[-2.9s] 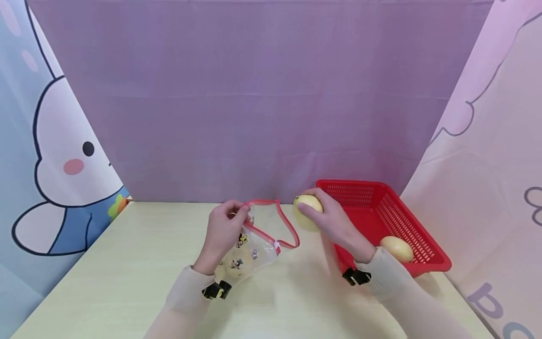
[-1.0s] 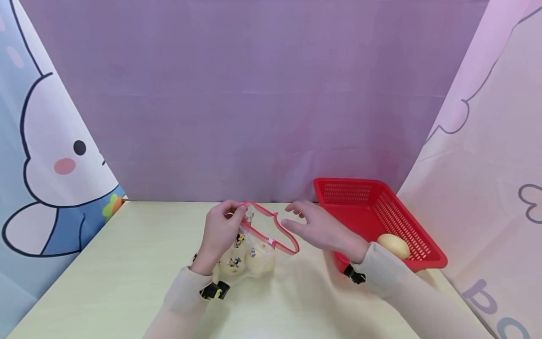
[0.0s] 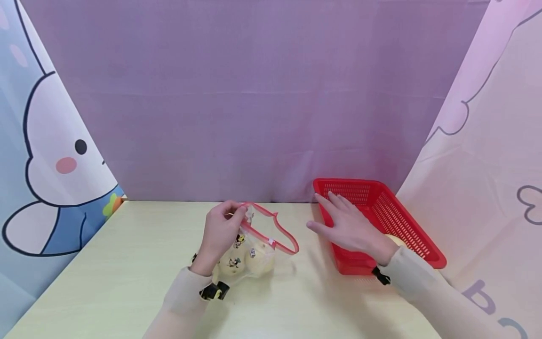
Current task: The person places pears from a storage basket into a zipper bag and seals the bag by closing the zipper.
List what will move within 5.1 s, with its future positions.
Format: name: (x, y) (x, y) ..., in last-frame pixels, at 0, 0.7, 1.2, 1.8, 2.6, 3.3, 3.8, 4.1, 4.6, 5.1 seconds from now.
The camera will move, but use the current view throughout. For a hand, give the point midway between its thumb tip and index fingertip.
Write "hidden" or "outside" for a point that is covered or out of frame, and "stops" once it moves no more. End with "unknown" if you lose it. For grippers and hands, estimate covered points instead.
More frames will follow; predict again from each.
pale yellow pear: (395, 244) (395, 244) (395, 244) (395, 244) (395, 244) (391, 251) (388, 250) (385, 246) (376, 236) (369, 229)
right hand: (312, 211) (335, 214) (348, 214) (361, 220) (368, 235) (369, 248) (367, 250) (364, 245) (357, 236) (353, 231)

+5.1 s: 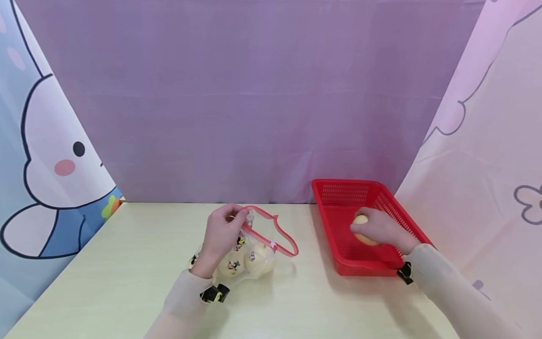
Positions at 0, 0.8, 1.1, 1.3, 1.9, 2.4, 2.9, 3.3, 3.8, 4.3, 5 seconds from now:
pale yellow pear: (367, 231) (353, 219) (345, 215) (341, 214) (328, 215) (315, 211) (298, 216) (288, 222) (274, 227) (260, 233) (261, 232)
right hand: (352, 231) (341, 217) (335, 211) (331, 209) (318, 211) (305, 205) (288, 212) (278, 216) (266, 219) (268, 219) (270, 245)

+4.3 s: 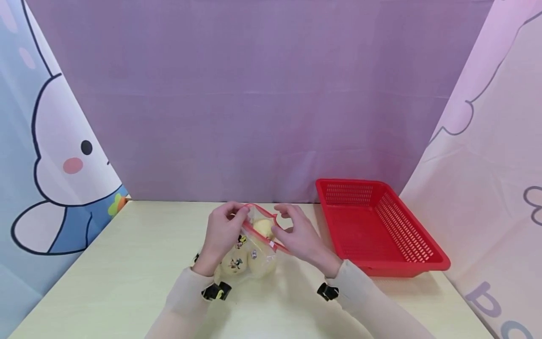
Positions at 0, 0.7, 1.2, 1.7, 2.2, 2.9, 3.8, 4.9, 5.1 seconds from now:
clear Mickey Mouse zipper bag: (252, 248) (252, 247) (252, 247) (250, 241) (249, 246) (256, 245) (264, 242) (274, 231) (274, 232)
left hand: (247, 210) (246, 208) (246, 209) (241, 203) (238, 196) (229, 196) (221, 188) stops
right hand: (272, 218) (273, 244) (267, 249) (273, 236) (278, 215) (284, 203) (293, 198) (320, 188) (321, 189)

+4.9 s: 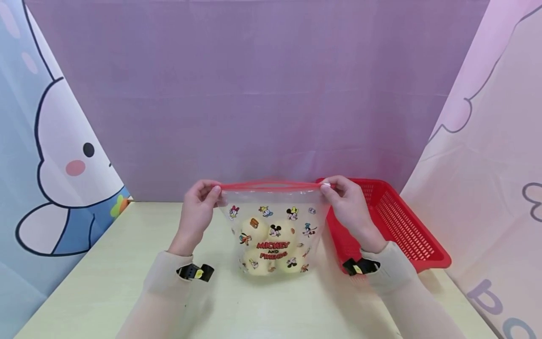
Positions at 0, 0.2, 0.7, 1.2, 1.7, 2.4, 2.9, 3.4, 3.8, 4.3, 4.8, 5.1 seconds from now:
left hand: (219, 187) (218, 188) (218, 188) (219, 187) (219, 183) (274, 184) (308, 197) (315, 200) (316, 201) (309, 202) (303, 199) (306, 197)
right hand: (319, 187) (320, 188) (318, 188) (316, 195) (315, 198) (311, 202) (310, 203) (310, 203) (314, 200) stops

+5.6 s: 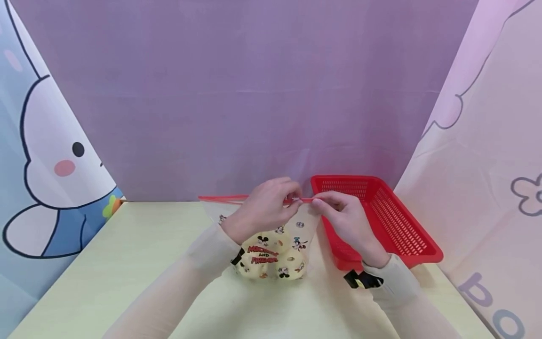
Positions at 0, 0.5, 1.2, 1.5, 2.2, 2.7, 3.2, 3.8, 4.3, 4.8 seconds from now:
left hand: (299, 203) (283, 202) (274, 202) (267, 200) (261, 200) (255, 200) (246, 199) (242, 199) (233, 199) (230, 199)
right hand: (310, 203) (314, 199) (313, 198) (315, 197) (315, 198) (318, 199) stops

